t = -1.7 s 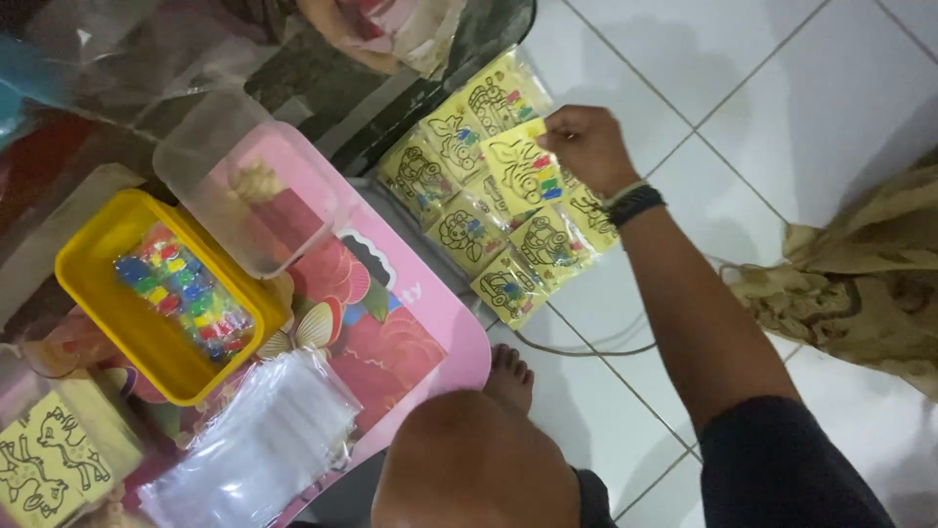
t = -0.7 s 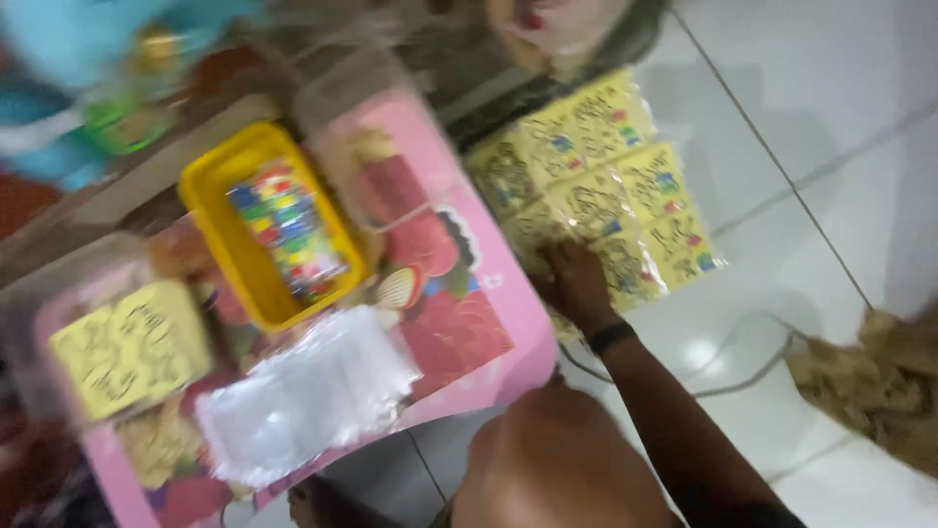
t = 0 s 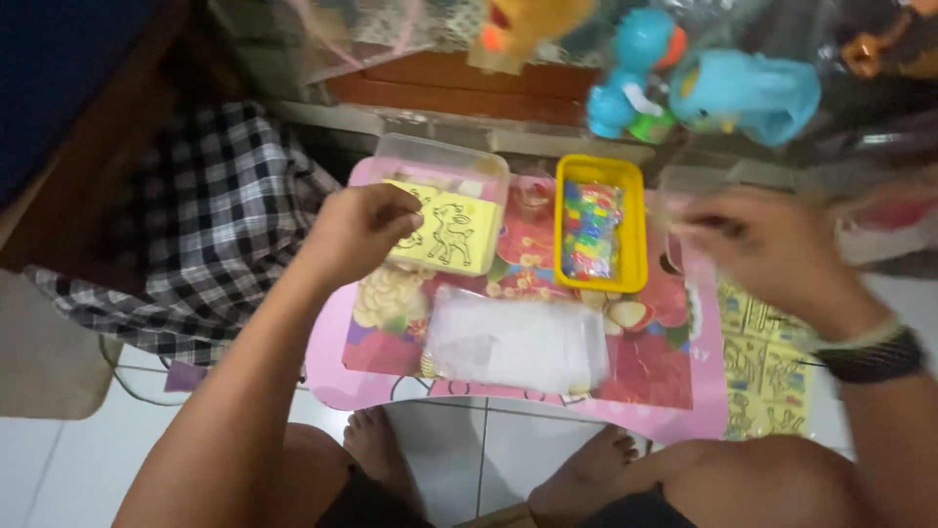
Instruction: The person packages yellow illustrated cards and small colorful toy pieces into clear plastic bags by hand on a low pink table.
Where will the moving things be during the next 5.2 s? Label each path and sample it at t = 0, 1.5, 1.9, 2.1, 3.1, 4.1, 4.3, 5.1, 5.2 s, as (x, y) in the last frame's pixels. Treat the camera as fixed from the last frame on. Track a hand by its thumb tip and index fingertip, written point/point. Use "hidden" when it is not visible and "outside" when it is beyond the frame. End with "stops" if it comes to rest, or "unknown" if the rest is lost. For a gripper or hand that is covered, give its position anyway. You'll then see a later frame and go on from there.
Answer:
clear plastic bag: hidden (506, 284) (515, 282) (502, 299) (507, 307) (330, 191) (366, 207) (484, 285) (492, 290)
yellow deer card: (460, 233) (460, 233) (460, 233) (460, 233) (460, 233) (444, 236) (498, 201) (559, 240) (556, 249)
left hand: (410, 225)/(409, 215) (424, 243)/(426, 247) (494, 294)/(499, 274) (495, 302)/(503, 294) (496, 334)/(504, 320) (327, 223)/(335, 206) (356, 234)/(366, 217) (484, 305)/(493, 294) (486, 306)/(493, 305)
right hand: (694, 238)/(683, 210) (544, 271)/(529, 276) (538, 305)/(520, 308) (527, 317)/(522, 301) (522, 301)/(513, 299) (465, 216)/(465, 209) (536, 173)/(528, 163) (613, 234)/(608, 225) (606, 240)/(595, 228)

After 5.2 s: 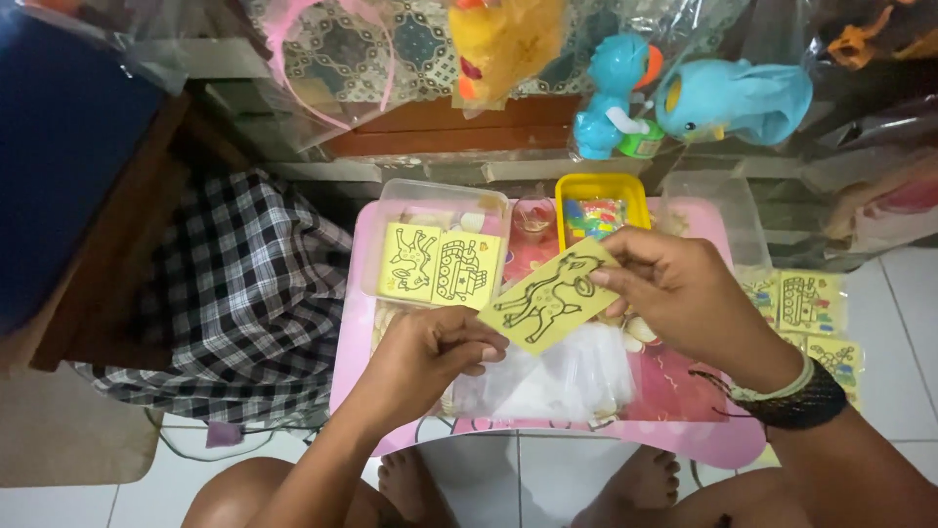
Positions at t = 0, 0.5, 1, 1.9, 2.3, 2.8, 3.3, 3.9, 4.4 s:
clear plastic bag: (495, 337) (515, 352) (506, 359) (455, 306) (479, 301) (499, 308) (503, 309) (498, 308) (420, 252)
yellow deer card: (553, 295) (511, 362) (502, 370) (449, 321) (473, 316) (484, 323) (494, 321) (489, 326) (410, 273)
small packet of colorful pieces: hidden hidden hidden (582, 241) (601, 249) (546, 318) (534, 305) (500, 333) (426, 278)
left hand: (491, 354)/(498, 352) (506, 354)/(506, 351) (489, 376)/(498, 365) (437, 328)/(436, 323) (461, 322)/(456, 320) (469, 337)/(469, 316) (474, 341)/(481, 319) (472, 338)/(477, 323) (396, 286)/(392, 283)
right hand: (600, 284)/(589, 273) (535, 330)/(533, 325) (540, 329)/(537, 330) (590, 234)/(576, 238) (653, 246)/(644, 227) (556, 322)/(544, 319) (565, 305)/(554, 295) (570, 281)/(553, 257) (528, 219)/(528, 215)

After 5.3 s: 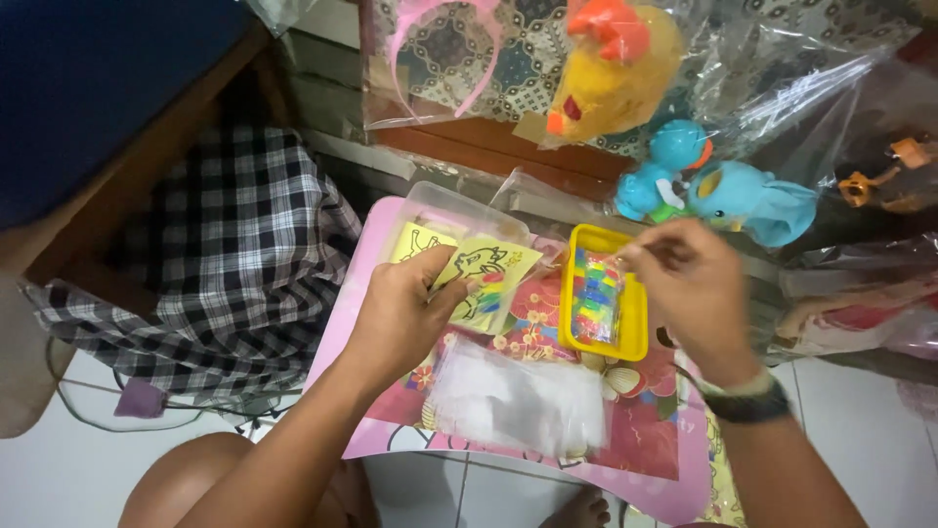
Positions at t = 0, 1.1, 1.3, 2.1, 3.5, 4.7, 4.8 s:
clear plastic bag: (494, 265) (544, 306) (560, 311) (565, 348) (550, 360) (841, 400) (844, 410)
yellow deer card: (485, 283) (542, 322) (559, 325) (566, 366) (557, 362) (872, 408) (872, 417)
small packet of colorful pieces: (490, 292) (546, 338) (567, 341) (564, 389) (544, 384) (842, 444) (842, 449)
thin wooden stick: (604, 260) (614, 298) hidden hidden hidden hidden hidden
left hand: (466, 288)/(468, 277) (532, 329)/(526, 334) (547, 336)/(556, 320) (548, 321)/(555, 343) (540, 349)/(556, 329) (399, 259)/(410, 245) unknown
right hand: (629, 251)/(639, 240) (656, 294)/(631, 248) (674, 314)/(682, 223) (624, 330)/(599, 327) (597, 361)/(593, 345) (895, 422)/(904, 411) (896, 432)/(905, 423)

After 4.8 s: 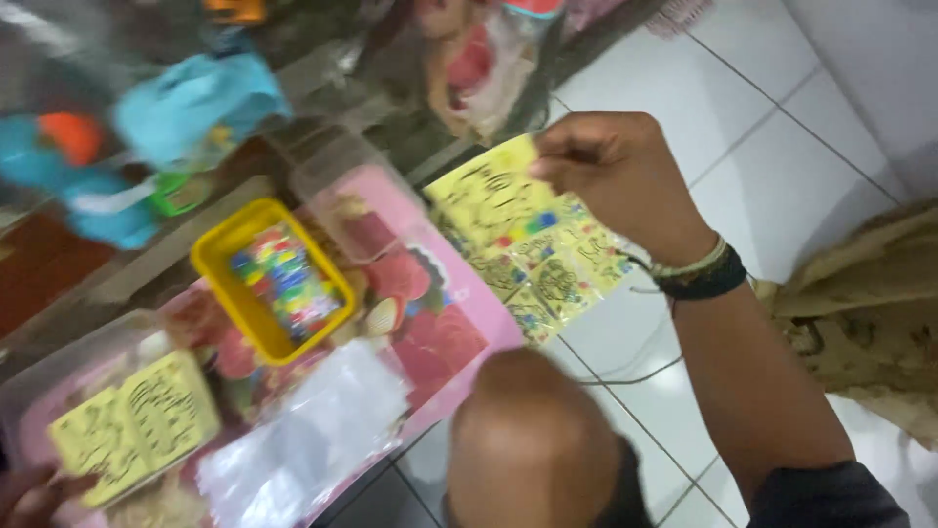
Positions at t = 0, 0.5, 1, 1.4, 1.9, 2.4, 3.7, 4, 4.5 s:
clear plastic bag: (495, 198) (559, 228) (540, 241) (460, 246) (460, 246) (460, 246) hidden hidden hidden
yellow deer card: (495, 198) (561, 226) (538, 239) (464, 243) stops
small packet of colorful pieces: (526, 230) (569, 248) (535, 255) (489, 263) hidden hidden hidden hidden hidden
clear plastic bag: hidden hidden hidden hidden (262, 415) (255, 412) outside outside outside
right hand: (536, 178)/(535, 164) (577, 215)/(578, 208) (552, 223)/(556, 209) (468, 174)/(465, 162) (276, 412)/(259, 390) (262, 385)/(266, 386) (151, 392)/(134, 377) (150, 400)/(122, 345) (107, 392)/(76, 364)

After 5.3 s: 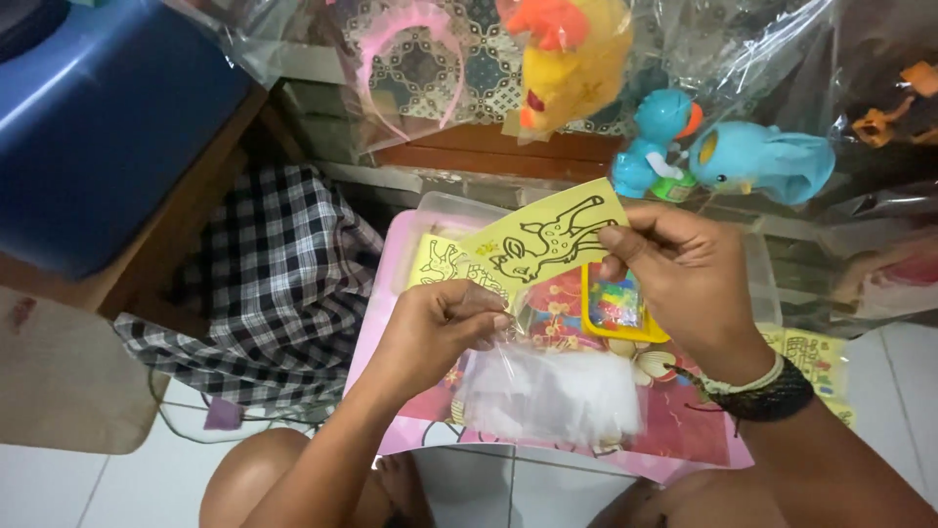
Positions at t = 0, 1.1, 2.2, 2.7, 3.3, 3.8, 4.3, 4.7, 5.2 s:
clear plastic bag: (501, 323) (501, 340) (480, 293) (471, 287) (515, 303) (521, 300) (517, 302) (472, 257) (453, 253)
yellow deer card: (545, 238) (495, 354) (472, 313) (463, 308) (505, 318) (508, 321) (513, 319) (465, 276) (445, 278)
small packet of colorful pieces: hidden hidden (588, 272) (599, 256) (566, 302) (574, 249) (522, 328) (476, 298) (450, 296)
left hand: (502, 323)/(501, 319) (510, 329)/(512, 315) (466, 328)/(469, 325) (457, 323)/(459, 315) (491, 331)/(484, 312) (496, 335)/(487, 325) (506, 336)/(510, 329) (467, 292)/(465, 282) (445, 287)/(442, 282)
right hand: (608, 240)/(600, 224) (522, 325)/(524, 312) (584, 283)/(581, 266) (621, 248)/(620, 242) (577, 307)/(579, 300) (595, 263)/(591, 244) (559, 278)/(547, 256) (603, 209)/(594, 197) (532, 246)/(536, 244)

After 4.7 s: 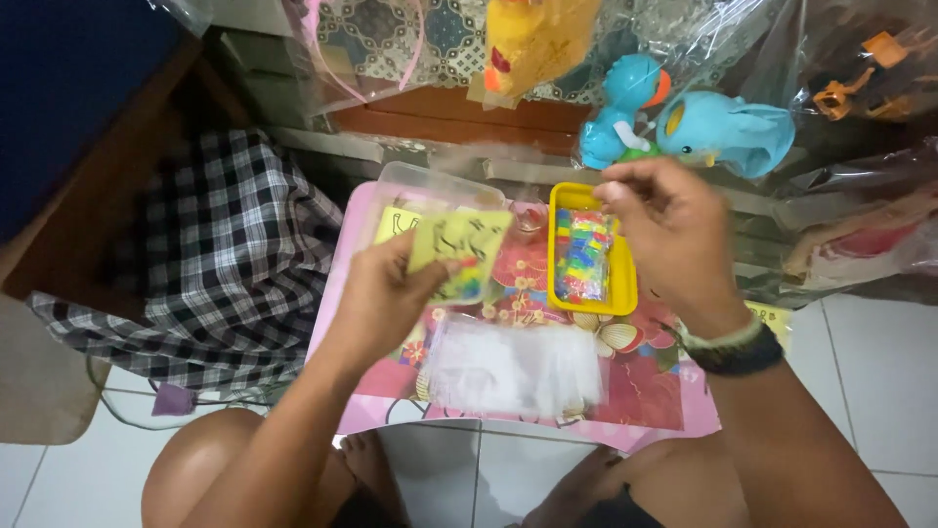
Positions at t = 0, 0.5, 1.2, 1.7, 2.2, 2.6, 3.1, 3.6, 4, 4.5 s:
clear plastic bag: (466, 235) (447, 229) (456, 227) (507, 271) (521, 282) (513, 276) (502, 282) (496, 286) (497, 288) (506, 280)
yellow deer card: (457, 255) (436, 255) (443, 253) (498, 285) (507, 297) (506, 295) (500, 297) (491, 310) (493, 310) (500, 307)
small packet of colorful pieces: (467, 279) (441, 275) (445, 273) (493, 307) (505, 323) (518, 323) (504, 308) (493, 330) stops
thin wooden stick: hidden hidden (581, 207) (581, 218) (544, 260) hidden hidden hidden hidden hidden
left hand: (459, 272)/(457, 261) (436, 266)/(433, 260) (436, 263)/(438, 252) (486, 299)/(464, 296) (501, 313)/(504, 300) (503, 312)/(506, 301) (497, 286)/(501, 260) (468, 256)/(489, 274) (477, 256)/(480, 231) (487, 281)/(505, 249)
right hand: (610, 194)/(602, 181) (522, 225)/(527, 223) (602, 210)/(606, 195) (621, 222)/(619, 211) (550, 275)/(536, 266) (599, 248)/(597, 181) (548, 266)/(530, 262) (545, 249)/(525, 265) (537, 251)/(524, 269) (562, 234)/(536, 253)

